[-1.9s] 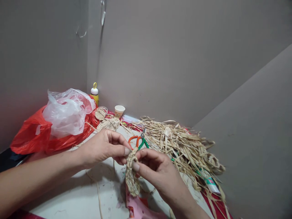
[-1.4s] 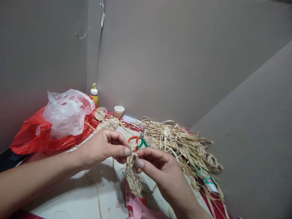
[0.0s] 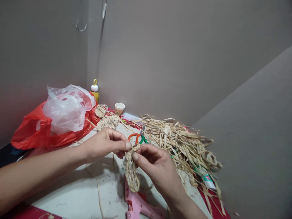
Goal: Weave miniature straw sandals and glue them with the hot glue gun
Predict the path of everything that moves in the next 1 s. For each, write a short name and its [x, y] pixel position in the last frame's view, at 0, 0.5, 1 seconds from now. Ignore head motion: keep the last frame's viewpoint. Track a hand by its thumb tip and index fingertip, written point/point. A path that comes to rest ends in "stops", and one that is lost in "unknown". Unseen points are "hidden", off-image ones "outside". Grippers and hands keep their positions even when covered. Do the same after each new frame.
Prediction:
left hand: [133, 148]/[131, 152] [135, 148]/[131, 149] [134, 155]/[129, 147]
right hand: [130, 155]/[136, 161] [135, 149]/[138, 154] [132, 157]/[134, 155]

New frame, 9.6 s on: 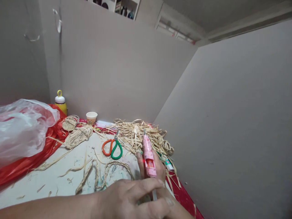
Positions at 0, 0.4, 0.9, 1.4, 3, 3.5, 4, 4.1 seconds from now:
miniature woven straw sandal: [84, 179] [84, 179] [84, 179] [84, 179] [98, 183] [101, 181] [102, 179] [102, 179]
pink hot glue gun: [149, 156] [151, 152] [149, 152] [151, 154] [136, 184] [133, 183] [135, 184] [135, 184]
left hand: [158, 216]/[171, 203] [160, 187]/[154, 200] [156, 179]/[152, 197] [116, 138]/[112, 146] [100, 167]/[96, 170] [102, 168]/[98, 169] [100, 167]/[97, 167] [100, 167]/[97, 166]
right hand: [140, 154]/[144, 159] [144, 151]/[148, 156] [146, 154]/[147, 158] [137, 156]/[140, 169] [118, 189]/[113, 176] [114, 185]/[109, 173] [116, 186]/[111, 174] [116, 186]/[111, 175]

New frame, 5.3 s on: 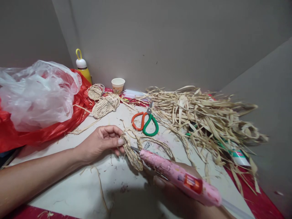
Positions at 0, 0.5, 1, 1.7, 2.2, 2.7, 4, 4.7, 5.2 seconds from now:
miniature woven straw sandal: [132, 153] [132, 150] [133, 154] [132, 166] [110, 136] hidden hidden hidden hidden
pink hot glue gun: [178, 176] [179, 177] [179, 176] hidden hidden [138, 190] stops
left hand: [127, 142]/[123, 138] [126, 140]/[122, 136] [127, 143]/[123, 138] [131, 151]/[126, 148] [113, 121]/[109, 118] [139, 104]/[130, 100] unknown
right hand: [149, 177]/[142, 165] [148, 179]/[141, 169] [142, 165]/[139, 154] unknown

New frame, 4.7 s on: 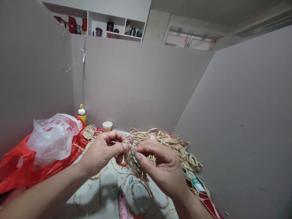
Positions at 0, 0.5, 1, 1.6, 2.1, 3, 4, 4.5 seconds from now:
miniature woven straw sandal: [134, 162] [134, 159] [134, 152] [135, 158] [136, 161] [134, 157] [130, 144] [133, 150]
left hand: [130, 144]/[127, 146] [129, 143]/[125, 144] [126, 139]/[122, 141] [129, 146]/[124, 143] [132, 156]/[128, 145] [131, 150]/[126, 140] [132, 148]/[132, 145] [134, 150]/[136, 148]
right hand: [136, 153]/[134, 155] [139, 160]/[133, 154] [139, 163]/[141, 147] [141, 155]/[139, 156] [140, 153]/[142, 151] [148, 144]/[150, 139] [132, 154]/[131, 142] [139, 150]/[139, 153]

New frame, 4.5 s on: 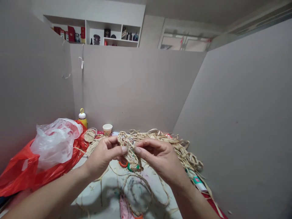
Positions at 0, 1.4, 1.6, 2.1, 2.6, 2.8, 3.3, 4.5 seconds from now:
miniature woven straw sandal: [129, 150] [132, 156] [130, 151] [115, 133] [107, 126] [117, 135] [142, 151] [138, 159]
left hand: [130, 150]/[132, 148] [133, 157]/[132, 157] [129, 149]/[129, 150] [113, 131]/[112, 131] [105, 128]/[105, 127] [117, 137]/[116, 134] [128, 155]/[130, 152] [134, 157]/[133, 157]
right hand: [134, 149]/[135, 152] [131, 152]/[134, 158] [138, 143]/[135, 143] [166, 124]/[165, 119] [166, 125]/[166, 125] [126, 151]/[121, 151] [149, 146]/[151, 154] [140, 155]/[144, 166]

